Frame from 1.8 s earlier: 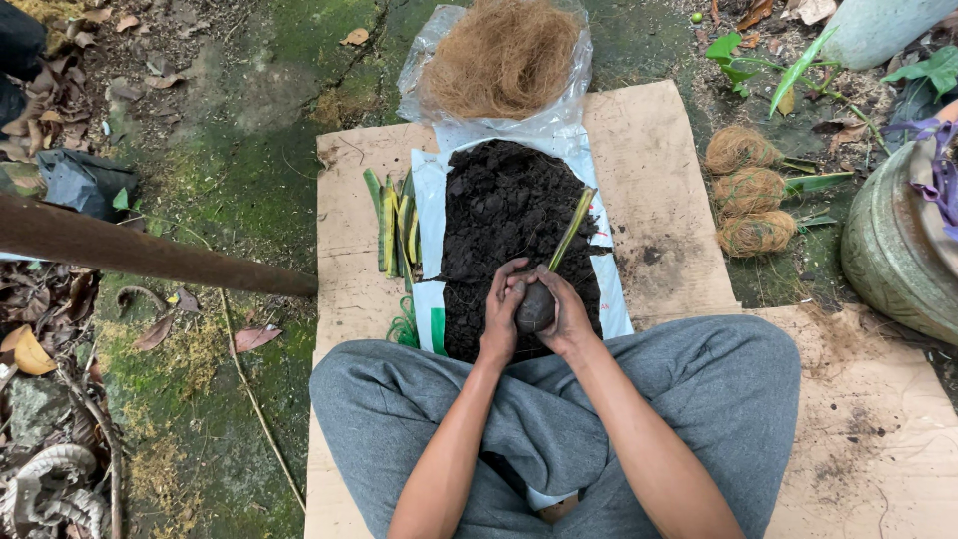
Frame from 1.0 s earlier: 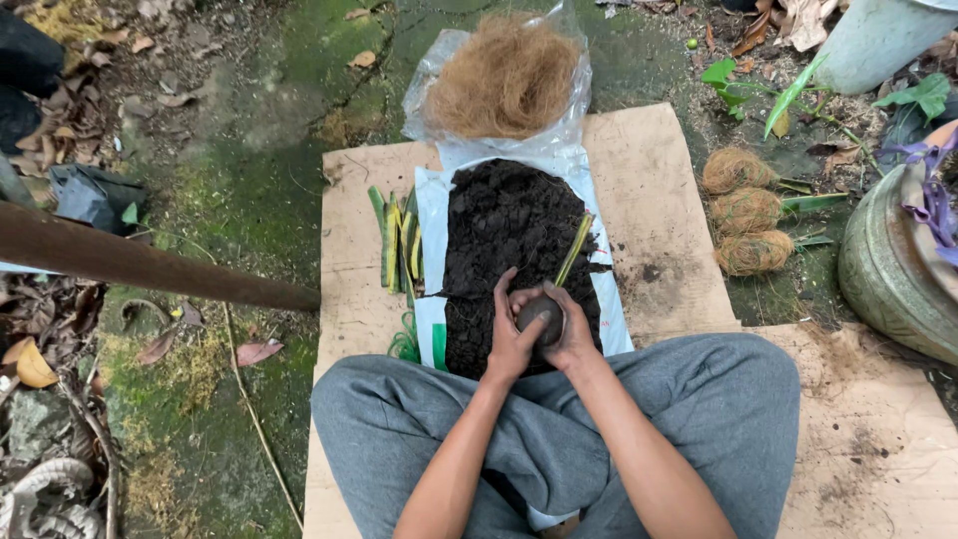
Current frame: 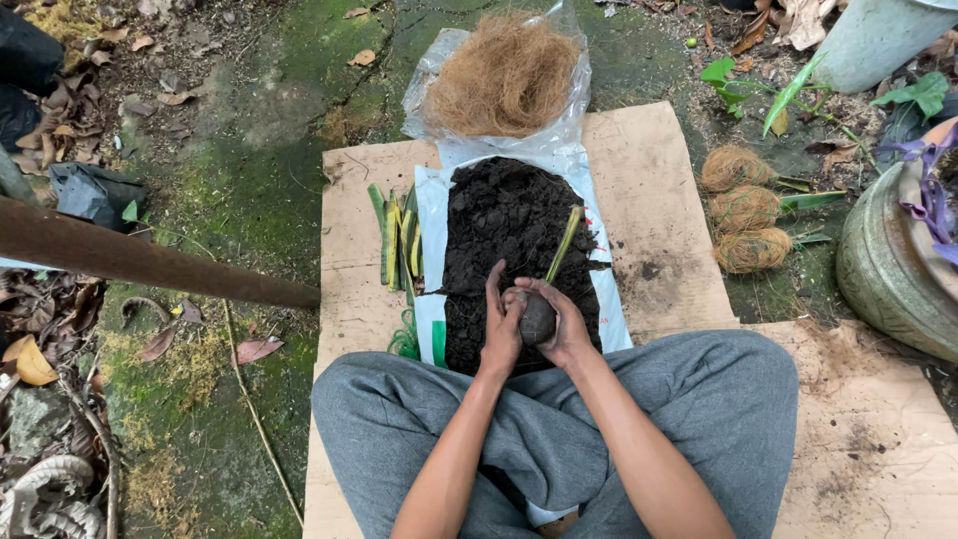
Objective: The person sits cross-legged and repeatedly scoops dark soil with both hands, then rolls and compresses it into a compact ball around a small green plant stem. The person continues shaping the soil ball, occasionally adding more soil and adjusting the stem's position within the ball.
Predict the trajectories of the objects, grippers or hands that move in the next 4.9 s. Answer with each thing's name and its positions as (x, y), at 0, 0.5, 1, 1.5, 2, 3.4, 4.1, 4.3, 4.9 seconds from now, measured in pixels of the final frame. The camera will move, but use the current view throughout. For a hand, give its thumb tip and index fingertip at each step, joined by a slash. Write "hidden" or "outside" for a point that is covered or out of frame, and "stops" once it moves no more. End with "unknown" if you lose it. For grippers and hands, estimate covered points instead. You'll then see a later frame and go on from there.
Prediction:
left hand: (521, 301)/(502, 266) (527, 303)/(505, 266) (519, 303)/(508, 271) (532, 308)/(521, 278) (537, 314)/(520, 278) (530, 306)/(506, 271) (537, 312)/(521, 277) (532, 306)/(518, 277) (542, 315)/(522, 278)

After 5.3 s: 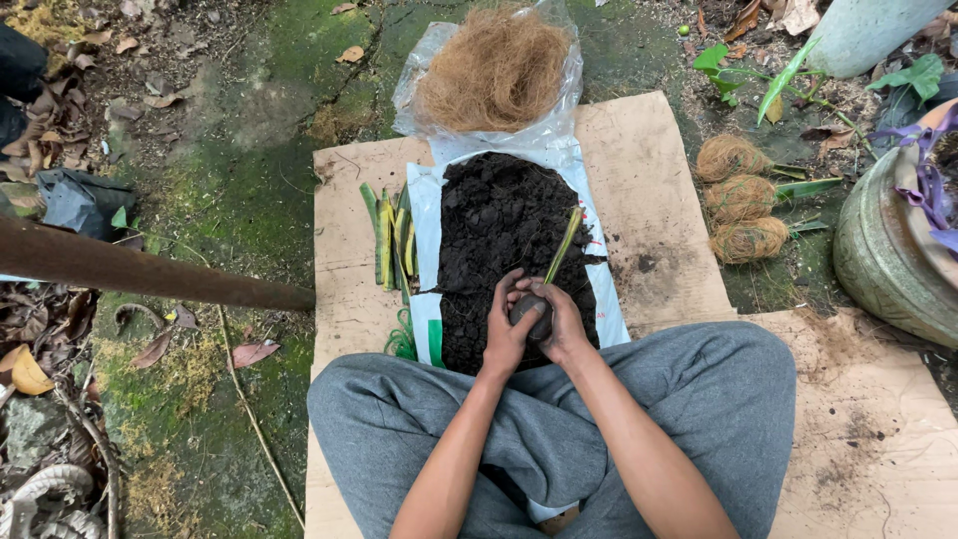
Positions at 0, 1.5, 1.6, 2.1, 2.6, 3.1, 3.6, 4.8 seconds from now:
left hand: (539, 311)/(521, 273) (508, 297)/(506, 270) (520, 299)/(512, 271) (520, 300)/(512, 273) (531, 307)/(519, 274) (542, 315)/(525, 278) (535, 312)/(519, 273) (513, 296)/(508, 268)

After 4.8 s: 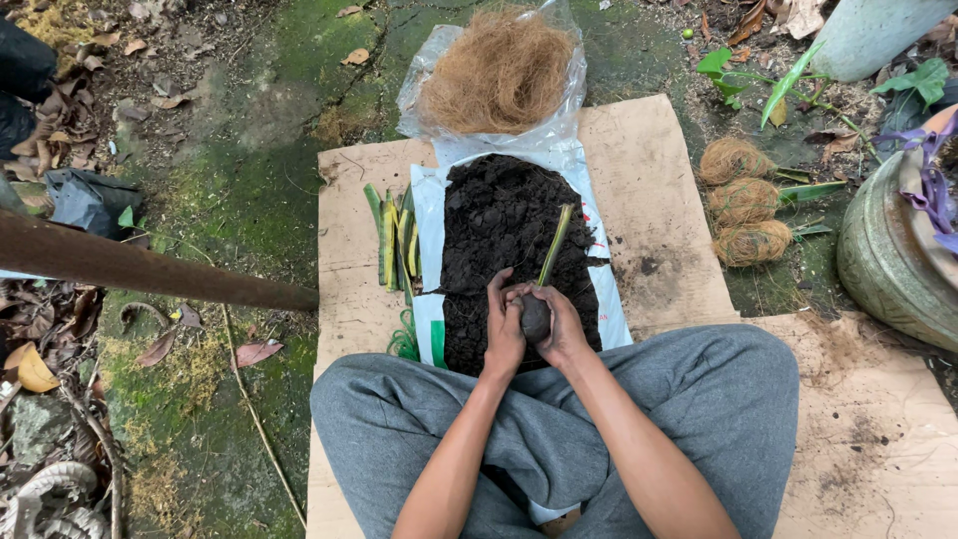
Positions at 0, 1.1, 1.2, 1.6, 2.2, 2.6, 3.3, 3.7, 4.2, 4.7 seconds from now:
left hand: (514, 299)/(510, 271) (522, 296)/(518, 275) (526, 303)/(516, 276) (517, 297)/(517, 280) (530, 303)/(523, 283) (533, 304)/(525, 286) (521, 303)/(515, 285) (508, 298)/(509, 284) stops
right hand: (539, 288)/(531, 290) (547, 287)/(526, 286) (542, 288)/(525, 286) (547, 288)/(528, 275) (545, 292)/(524, 293) (541, 293)/(522, 298) (532, 294)/(515, 300) (534, 290)/(524, 300) stops

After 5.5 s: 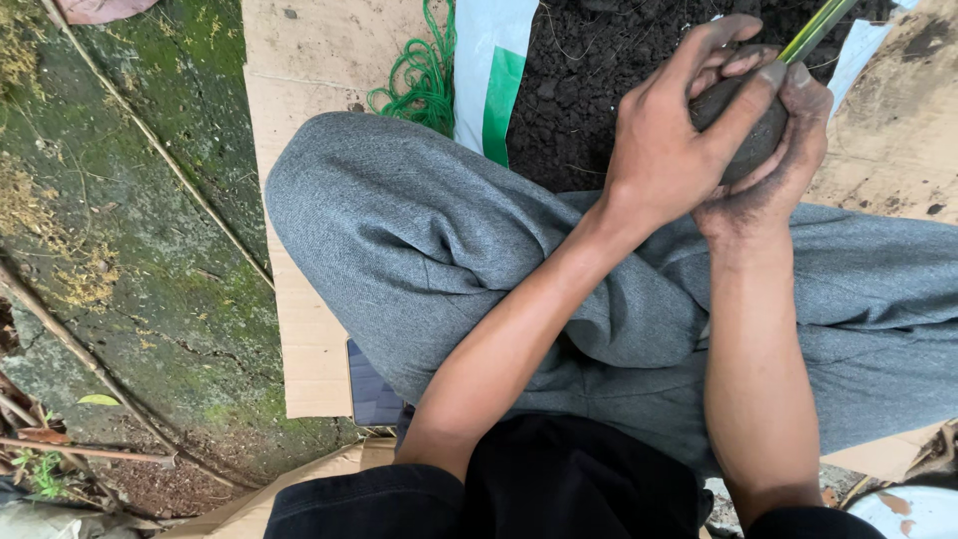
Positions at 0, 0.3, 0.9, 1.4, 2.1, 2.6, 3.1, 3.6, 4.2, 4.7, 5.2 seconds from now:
soil ball with green plant cutting: (741, 127) (740, 125) (747, 128) (751, 147) (767, 146) (773, 155) (790, 166) (795, 159) (770, 160) (739, 131) (725, 126)
left hand: (766, 84)/(744, 35) (757, 74)/(742, 31) (736, 62)/(737, 33) (718, 80)/(732, 44) (774, 113)/(758, 35) (775, 97)/(774, 39) (801, 146)/(798, 56) (811, 159)/(819, 57) (795, 164)/(793, 65) (771, 139)/(761, 32) (696, 89)/(703, 28)
right hand: (806, 78)/(744, 91) (805, 77)/(739, 92) (801, 87)/(748, 84) (832, 101)/(776, 90) (850, 97)/(781, 101) (867, 105)/(799, 108) (881, 107)/(819, 93) (877, 105)/(814, 108) (841, 105)/(788, 101) (811, 64)/(777, 55) (817, 76)/(759, 72)

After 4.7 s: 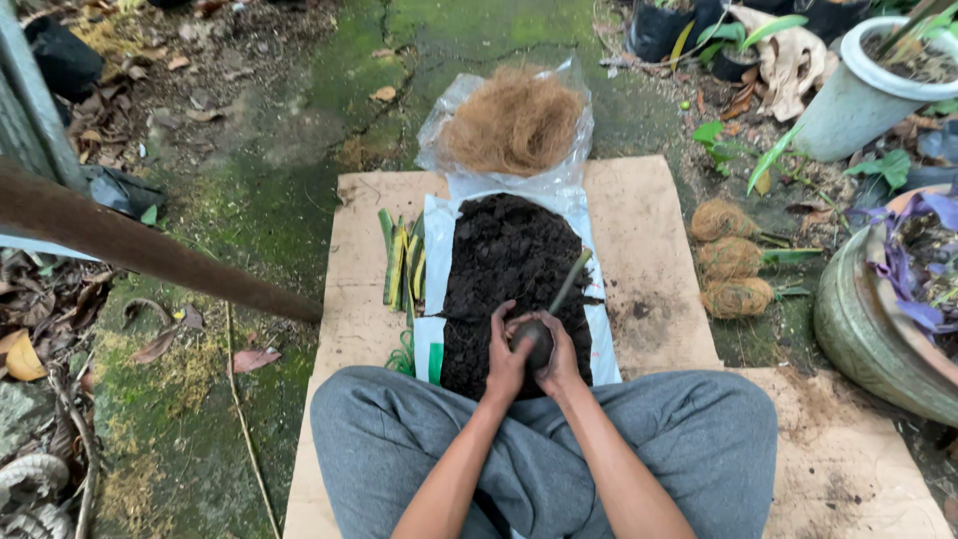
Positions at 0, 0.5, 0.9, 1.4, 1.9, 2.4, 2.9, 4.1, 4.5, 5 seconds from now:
left hand: (533, 337)/(513, 304) (503, 328)/(502, 311) (522, 332)/(509, 306) (539, 340)/(523, 317) (545, 342)/(519, 314) (537, 338)/(507, 301) (532, 333)/(511, 307) (512, 325)/(509, 306) stops

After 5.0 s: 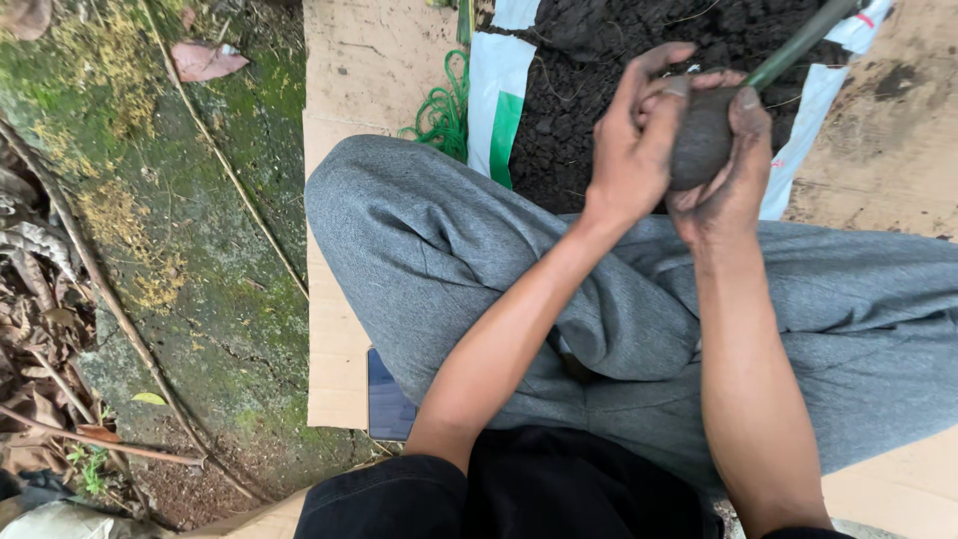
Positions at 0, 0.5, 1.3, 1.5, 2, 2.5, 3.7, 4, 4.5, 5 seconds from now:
soil ball with green plant cutting: (699, 138) (701, 152) (711, 149) (704, 145) (712, 157) (711, 157) (699, 157) (692, 163) (690, 170) (701, 171)
left hand: (676, 93)/(679, 61) (706, 109)/(704, 63) (708, 114)/(702, 69) (680, 100)/(683, 62) (715, 121)/(693, 64) (703, 129)/(693, 67) (693, 96)/(703, 69) (694, 88)/(706, 86) (690, 81)/(696, 93) (689, 86)/(691, 60)
right hand: (747, 98)/(706, 88) (755, 102)/(722, 93) (765, 106)/(719, 104) (767, 104)/(713, 102) (755, 96)/(718, 101) (744, 116)/(711, 111) (749, 109)/(718, 108) (736, 116)/(710, 115) (735, 122)/(702, 128) (746, 121)/(716, 122)

